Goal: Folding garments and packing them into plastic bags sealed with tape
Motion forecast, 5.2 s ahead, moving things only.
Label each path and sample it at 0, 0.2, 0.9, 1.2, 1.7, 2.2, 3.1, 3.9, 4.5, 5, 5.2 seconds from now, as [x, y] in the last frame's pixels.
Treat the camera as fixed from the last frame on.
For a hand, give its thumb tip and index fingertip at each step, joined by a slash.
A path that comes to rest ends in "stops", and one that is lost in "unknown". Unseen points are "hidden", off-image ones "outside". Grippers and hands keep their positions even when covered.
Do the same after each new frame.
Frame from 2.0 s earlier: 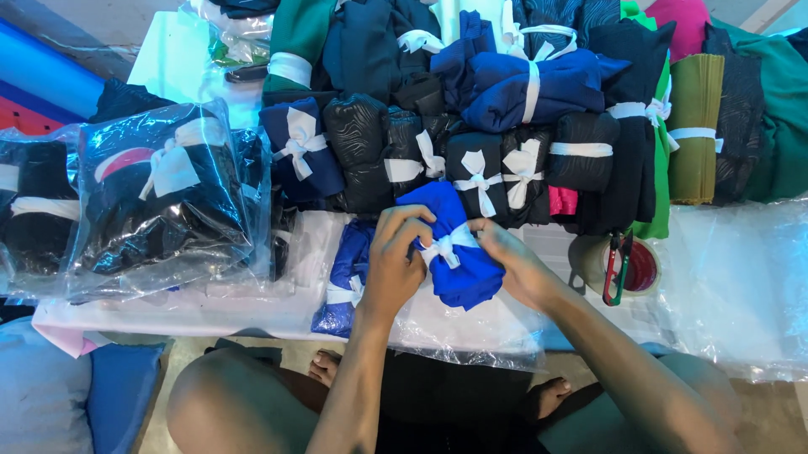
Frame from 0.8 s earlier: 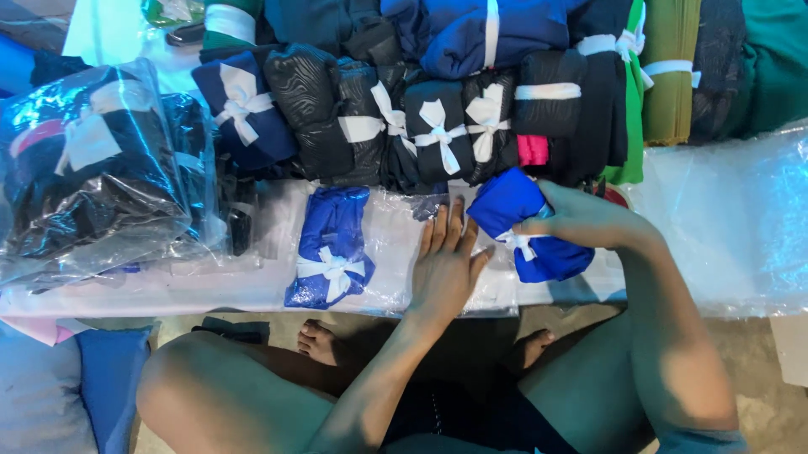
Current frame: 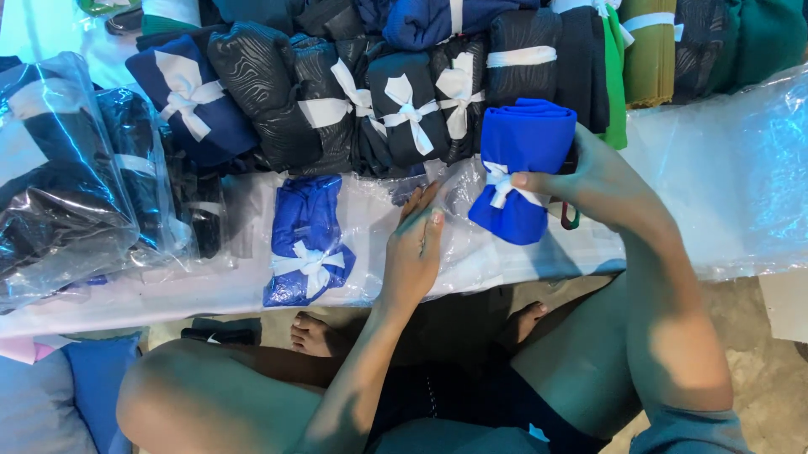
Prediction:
royal blue garment bundle with white tie: [520, 170] [499, 179] [467, 245] [409, 212] [370, 231] [359, 232] [359, 232] [354, 225] [372, 238] [370, 204] [373, 202]
clear plastic bag: [385, 237] [389, 238] [394, 245] [392, 240] [391, 240] [387, 241] [394, 245] [405, 248] [416, 236] [413, 147] [411, 138]
left hand: [439, 213]/[445, 185] [447, 211]/[449, 176] [497, 221]/[489, 184] [456, 219]/[465, 187] [461, 216]/[449, 187] [450, 210]/[444, 180] [434, 219]/[447, 185] [428, 200]/[450, 174] [424, 192]/[424, 183] [355, 131]/[347, 132] [351, 121]/[346, 137]
right hand: [517, 183]/[540, 131] [492, 191]/[513, 140] [472, 234]/[466, 222] [475, 232]/[457, 213] [477, 217]/[458, 208] [459, 245]/[446, 228] [465, 201]/[457, 182] [480, 195]/[471, 188] [467, 192]/[462, 173] [518, 190]/[566, 105] [418, 221]/[423, 179]

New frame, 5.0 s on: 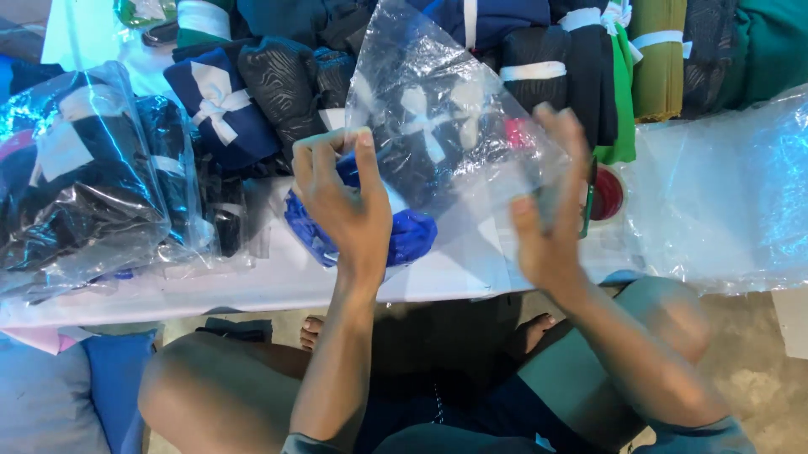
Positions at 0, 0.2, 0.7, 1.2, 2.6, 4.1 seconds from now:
royal blue garment bundle with white tie: [381, 208] [384, 207] [436, 200] [440, 202] [434, 212] [431, 207]
royal blue garment bundle with white tie: [326, 233] [332, 238] [428, 245] [432, 249] [432, 263] [431, 261]
clear plastic bag: [423, 151] [422, 143] [444, 131] [443, 133] [428, 158] [433, 230]
left hand: [369, 139]/[361, 140] [366, 130]/[361, 145] [385, 159]/[357, 134] [375, 171]/[384, 154] [398, 185]/[399, 171] [303, 187]/[344, 172]
right hand: [521, 194]/[565, 115] [426, 225]/[431, 186] [487, 171]/[467, 164] [525, 152]/[504, 172] [481, 170]/[477, 160] [495, 189]/[506, 191]

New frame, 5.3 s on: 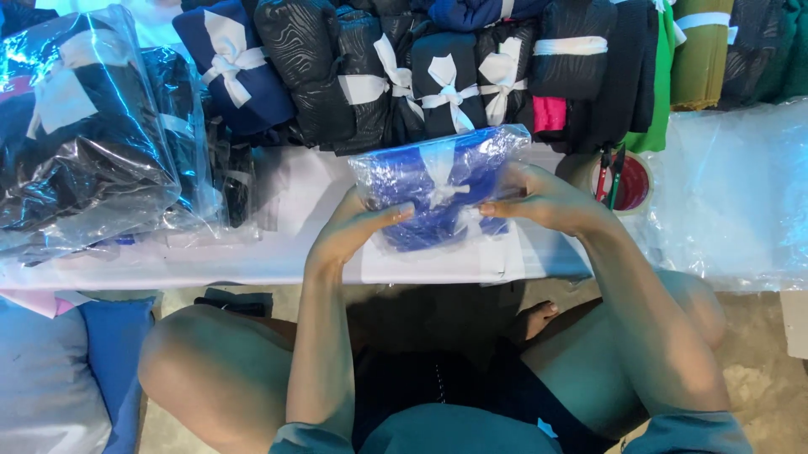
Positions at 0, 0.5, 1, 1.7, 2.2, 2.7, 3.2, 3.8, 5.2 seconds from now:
royal blue garment bundle with white tie: [438, 177] [435, 177] [432, 201] [445, 176] [444, 177] [453, 177] [462, 177] [434, 186] [434, 186]
royal blue garment bundle with white tie: [442, 227] [442, 229] [438, 259] [448, 229] [451, 231] [456, 235] [468, 235] stops
clear plastic bag: [439, 192] [437, 193] [436, 228] [448, 201] [445, 204] [453, 204] [463, 204] [457, 219] [457, 219]
roll of clear tape with red core: [615, 180] [615, 180] [615, 180] [615, 180] [615, 180] [615, 180] [615, 180] [641, 184] [495, 170]
red and green thread snips: [609, 179] [609, 179] [609, 179] [609, 179] [609, 179] [609, 179] [609, 179] [642, 182] [546, 157]
left hand: [413, 217]/[413, 194] [410, 227]/[409, 193] [420, 239]/[409, 213] [427, 201]/[411, 166] [420, 187]/[361, 147] [455, 186]/[451, 158] [451, 183]/[460, 160] [587, 212]/[607, 170] [484, 158]/[463, 130]
right hand: [476, 208]/[491, 200] [488, 212]/[497, 201] [490, 211]/[480, 211] [482, 183]/[485, 176] [483, 183]/[496, 162] [474, 198]/[471, 172] [496, 189]/[499, 169] [596, 212]/[642, 189] [517, 194]/[516, 173]

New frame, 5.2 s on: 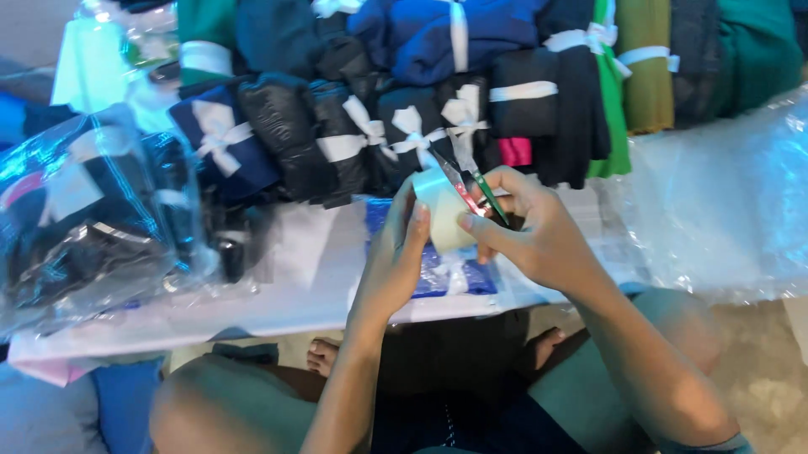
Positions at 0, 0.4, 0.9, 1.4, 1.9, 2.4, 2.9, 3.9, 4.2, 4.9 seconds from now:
roll of clear tape with red core: [446, 207] [407, 204] [445, 221] [425, 197] [434, 203] [434, 208] [434, 209] [427, 208] stops
red and green thread snips: [477, 195] [456, 213] [475, 204] [476, 208] [484, 209] [476, 215] [477, 216] [469, 216] stops
left hand: [433, 198]/[422, 171] [423, 233]/[374, 168] [427, 237]/[424, 178] [433, 229]/[431, 221] [439, 239]/[429, 243] [438, 241]/[434, 235] [434, 237]/[431, 234] [430, 237]/[430, 233] [430, 234]/[432, 229] [428, 230]/[427, 220]
right hand: [471, 226]/[470, 206] [449, 226]/[448, 223] [470, 219]/[468, 222] [457, 218]/[455, 220] [468, 222]/[465, 222] [460, 229]/[461, 228] [460, 230]/[458, 224] [455, 230]/[453, 224] [453, 229]/[449, 224] [447, 228]/[446, 228]

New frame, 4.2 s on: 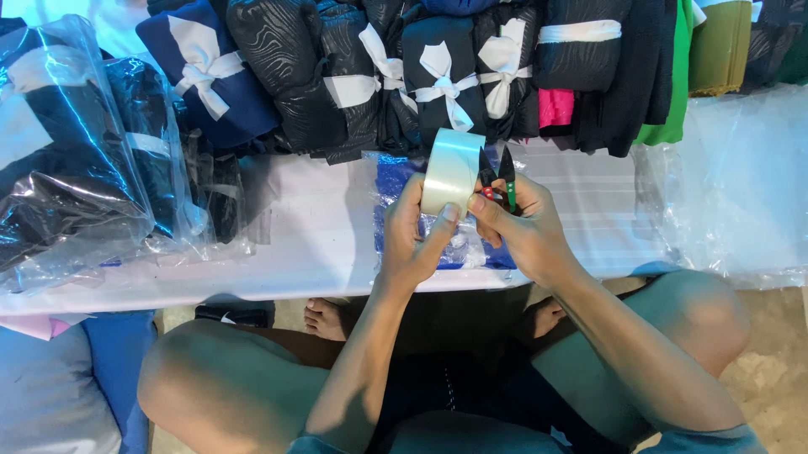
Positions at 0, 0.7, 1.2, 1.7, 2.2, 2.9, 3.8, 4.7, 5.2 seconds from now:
red and green thread snips: [499, 185] [492, 185] [493, 185] [497, 186] [493, 187] [497, 185] [496, 186] [521, 193] [514, 213]
left hand: [457, 206]/[457, 199] [453, 200]/[451, 189] [466, 212]/[458, 192] [463, 215]/[457, 190] [469, 210]/[458, 191] [458, 214]/[450, 187] [459, 203]/[456, 185] [469, 209]/[452, 175] [479, 210]/[454, 166]
right hand: [478, 199]/[473, 193] [471, 198]/[470, 197] [473, 197]/[470, 193] [478, 196]/[471, 199] [473, 199]/[465, 197] [475, 197]/[472, 207] [473, 196]/[467, 203] [485, 187]/[497, 167] [488, 193]/[485, 190]

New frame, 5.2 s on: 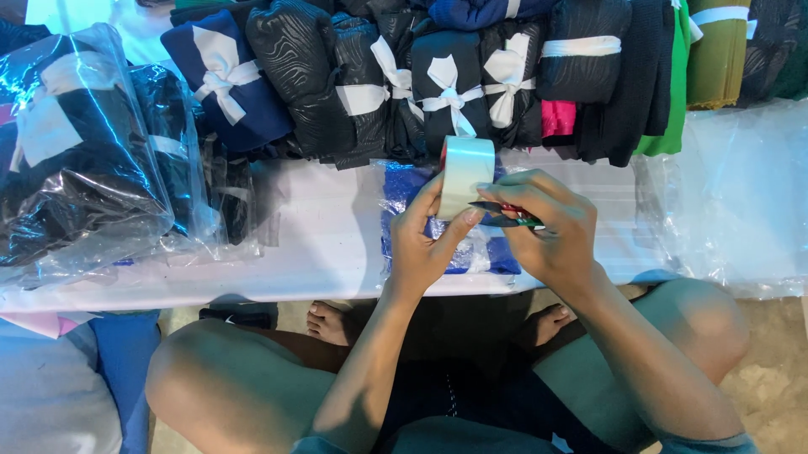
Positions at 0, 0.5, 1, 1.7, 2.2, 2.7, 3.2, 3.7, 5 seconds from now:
roll of clear tape with red core: [466, 179] [467, 180] [473, 179] [477, 185] [478, 192] [475, 209] [478, 209] [483, 209] [466, 195]
red and green thread snips: [511, 216] [498, 202] [522, 171] [539, 166] [545, 177] [543, 153] [549, 182] [542, 180] [482, 168]
left hand: [478, 214]/[455, 171] [486, 215]/[472, 181] [491, 219]/[480, 189] [506, 211]/[487, 185] [505, 212]/[505, 189] [486, 205]/[495, 177] [497, 219]/[498, 181] [500, 223]/[503, 182] [459, 183]/[433, 137]
right hand: [487, 197]/[484, 194] [496, 190]/[494, 187] [508, 173]/[512, 183] [518, 159]/[514, 171] [515, 163]/[511, 169] [546, 155]/[527, 151] [534, 206]/[529, 165] [522, 202]/[523, 169] [475, 217]/[471, 151]

